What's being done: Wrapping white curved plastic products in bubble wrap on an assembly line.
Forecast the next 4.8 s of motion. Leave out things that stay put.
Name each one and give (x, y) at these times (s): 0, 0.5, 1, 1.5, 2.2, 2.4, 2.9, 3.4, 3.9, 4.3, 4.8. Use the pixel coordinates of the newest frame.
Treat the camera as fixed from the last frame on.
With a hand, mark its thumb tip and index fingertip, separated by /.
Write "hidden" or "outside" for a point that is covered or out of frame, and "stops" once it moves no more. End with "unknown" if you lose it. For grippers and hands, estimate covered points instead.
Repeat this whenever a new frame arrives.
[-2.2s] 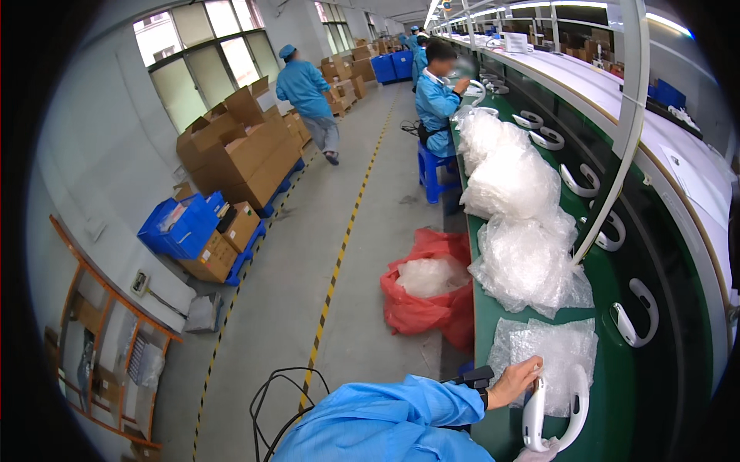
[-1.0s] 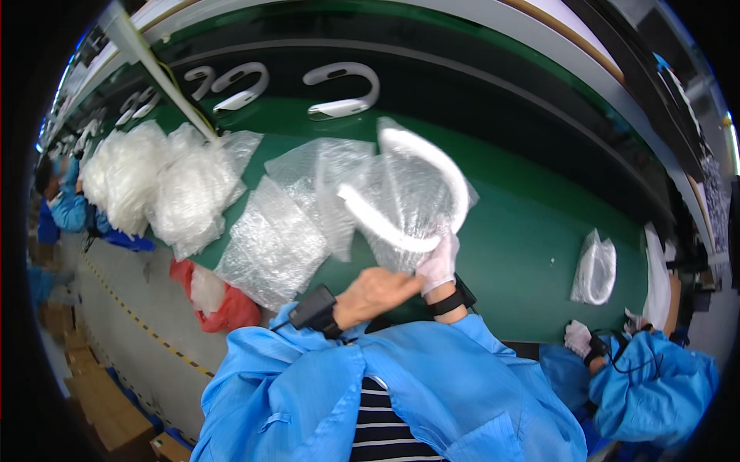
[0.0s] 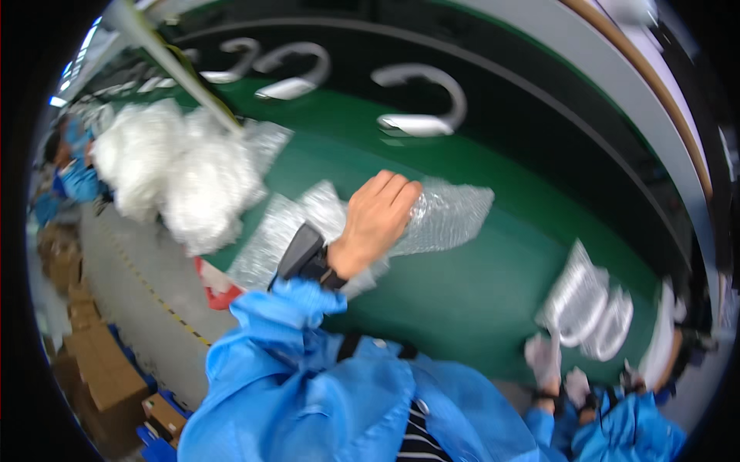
white U-shaped neck fan: (423, 100) (441, 109) (437, 230) (370, 344) (331, 304) (335, 284) (427, 254) (560, 292) (565, 294) (569, 296) (573, 298)
white U-shaped neck fan: (295, 72) (295, 72) (295, 72) (295, 72) (295, 72) (295, 72) (295, 72) (295, 72) (423, 99) (438, 114) (500, 223)
clear bubble wrap bag: (439, 216) (304, 241) (306, 249) (308, 260) (298, 287) (310, 267) (423, 243) (558, 280) (563, 285) (567, 289) (572, 294)
clear bubble wrap bag: hidden hidden hidden hidden hidden hidden hidden (315, 255) (315, 253) (311, 236) (303, 242)
left hand: (398, 207)/(407, 197) (340, 291)/(344, 276) (322, 270)/(312, 261) (295, 286)/(292, 279) (323, 300)/(321, 279) (334, 318)/(335, 294) (413, 338)/(441, 323) (397, 312)/(402, 292) (328, 304)/(329, 297) (286, 253)/(287, 251) (311, 274)/(308, 273)
right hand: (557, 327)/(541, 333) (474, 117)/(487, 118) (493, 214)/(490, 210) (418, 303)/(422, 295) (383, 284)/(392, 280) (390, 269)/(397, 270) (450, 269)/(438, 263) (544, 309)/(544, 301) (437, 106)/(459, 105) (467, 121)/(465, 127) (530, 232)/(526, 228)

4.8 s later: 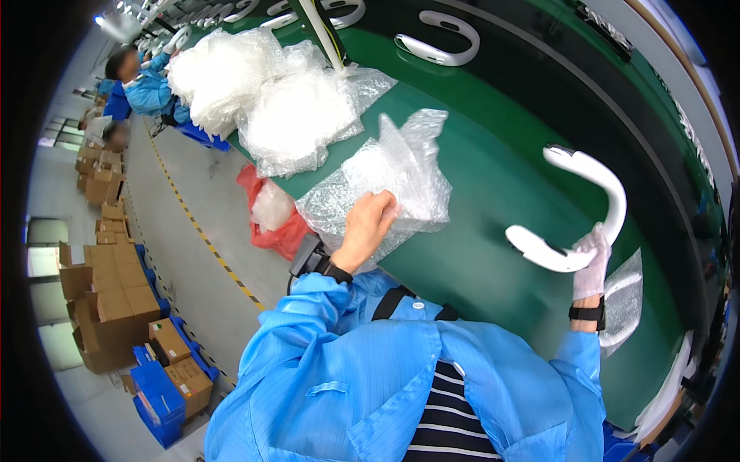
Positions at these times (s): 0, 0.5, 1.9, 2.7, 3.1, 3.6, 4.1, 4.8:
white U-shaped neck fan: (573, 211) (530, 270) (447, 230) (401, 220) (413, 219) (388, 209) (486, 197) (572, 262)
clear bubble wrap bag: (393, 176) (385, 170) (385, 192) (363, 197) (364, 199) (385, 203) (482, 192) (569, 259)
left hand: (393, 209)/(390, 207) (355, 166)/(365, 166) (384, 220)/(390, 200) (369, 219)/(369, 198) (364, 243)/(367, 224) (413, 208)/(423, 182) (500, 281)/(527, 267) (337, 208)/(323, 189)
right hand: (598, 227)/(594, 223) (561, 262)/(559, 265) (479, 240)/(485, 251) (465, 216)/(467, 222) (463, 223)/(461, 227) (426, 226)/(434, 227) (508, 245)/(497, 236) (578, 305)/(575, 298)

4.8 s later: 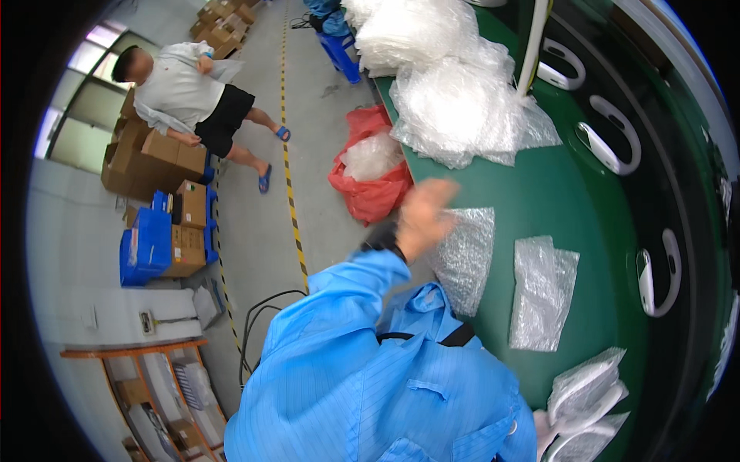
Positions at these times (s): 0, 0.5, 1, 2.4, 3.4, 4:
white U-shaped neck fan: (659, 273) (668, 282) (679, 327) (531, 430) (536, 421) (559, 382)
clear bubble wrap bag: (542, 293) (542, 293) (579, 312) (545, 315) (563, 357) (544, 320)
clear bubble wrap bag: (465, 256) (457, 240) (508, 191) stops
left hand: (445, 214)/(445, 190) (468, 240)/(471, 226) (535, 277)/(568, 278) (517, 309)/(514, 302) (521, 325)/(528, 322) (491, 312)/(491, 309)
right hand: (558, 421)/(559, 413) (658, 308)/(656, 321) (659, 348)/(658, 346) (522, 420)/(526, 416) (514, 412)/(519, 406) (554, 375)/(550, 373)

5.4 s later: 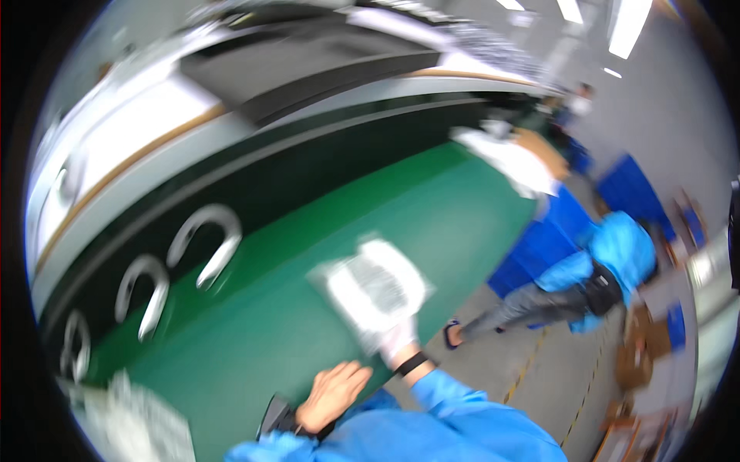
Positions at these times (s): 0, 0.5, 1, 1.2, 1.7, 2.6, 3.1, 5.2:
white U-shaped neck fan: (377, 286) (409, 262) stops
white U-shaped neck fan: (206, 245) (206, 245) (250, 224) (274, 250) (284, 382) (247, 392) (230, 389) hidden
white U-shaped neck fan: (143, 296) (143, 296) (143, 296) (143, 296) (143, 296) (143, 296) (143, 296) (315, 194)
clear bubble wrap bag: (372, 291) (402, 266) stops
clear bubble wrap bag: (156, 425) (156, 425) (183, 423) (180, 409) (196, 408) (201, 433) (198, 442) hidden
pile of bubble wrap bags: (110, 425) (110, 425) (110, 425) (110, 425) (110, 425) (110, 425) (110, 425) (141, 437)
left hand: (361, 380)/(359, 378) (198, 422)/(175, 419) (204, 408)/(200, 408) (223, 400)/(206, 397) (224, 409)/(228, 416) (239, 436)/(234, 438) (241, 445)/(238, 446) (166, 457)/(144, 455)
right hand: (399, 305)/(388, 298) (302, 222)/(307, 221) (277, 205)/(281, 210) (298, 240)/(298, 242) (291, 358)/(293, 353) (258, 370)/(262, 366) (240, 362)/(244, 359) (291, 185)/(294, 174)

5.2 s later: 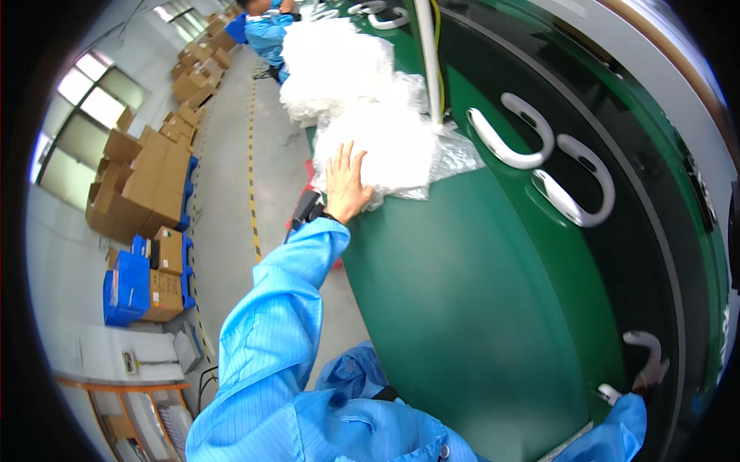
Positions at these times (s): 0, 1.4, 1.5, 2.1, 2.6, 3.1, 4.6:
white U-shaped neck fan: (635, 367) (506, 339) (479, 339) (442, 274) (448, 252) (560, 438) outside
white U-shaped neck fan: (576, 179) (576, 179) (576, 179) (576, 179) (576, 179) (576, 179) (554, 356)
pile of bubble wrap bags: (382, 148) (423, 199) stops
clear bubble wrap bag: hidden hidden hidden (411, 229) (431, 234) (560, 439) outside
left hand: (361, 179)/(357, 149) (418, 264)/(424, 237) (408, 254)/(403, 243) (378, 226)/(375, 222) (413, 283)/(417, 282) (440, 442)/(454, 444) (392, 213)/(387, 202)
right hand: (652, 355)/(660, 354) (525, 366)/(532, 361) (503, 363)/(512, 357) (461, 307)/(461, 315) (448, 283)/(457, 288) (528, 452)/(539, 440) (596, 379)/(594, 381)

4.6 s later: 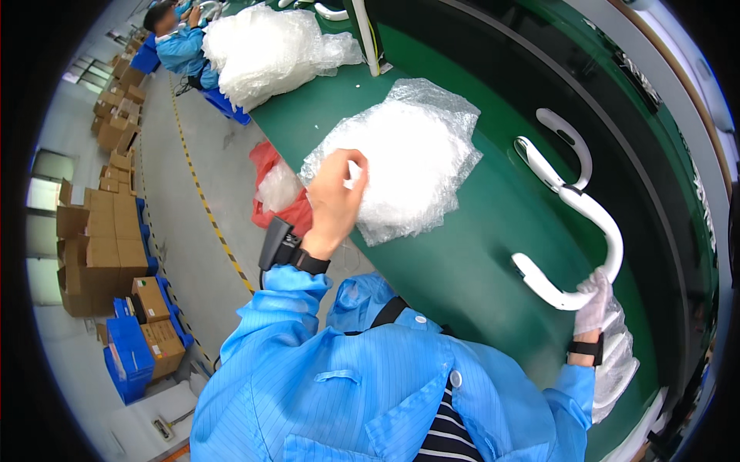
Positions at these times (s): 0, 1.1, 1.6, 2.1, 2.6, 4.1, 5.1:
white U-shaped neck fan: (573, 249) (462, 283) (473, 292) (516, 320) (485, 315) (646, 373) hidden
white U-shaped neck fan: (555, 150) (555, 150) (555, 150) (555, 150) (555, 150) (555, 150) (645, 275)
clear bubble wrap bag: hidden (376, 139) (399, 177) (432, 194) (452, 196) (604, 365) hidden
left hand: (371, 175)/(363, 166) (361, 162)/(371, 162) (422, 214)/(415, 210) (441, 241)/(424, 216) (446, 217)/(447, 212) (506, 343)/(521, 340) (285, 100)/(292, 102)
right hand: (598, 271)/(598, 273) (499, 286)/(502, 284) (510, 296)/(512, 294) (533, 325)/(534, 322) (495, 321)/(497, 325) (587, 391)/(588, 390) (659, 284)/(654, 283)

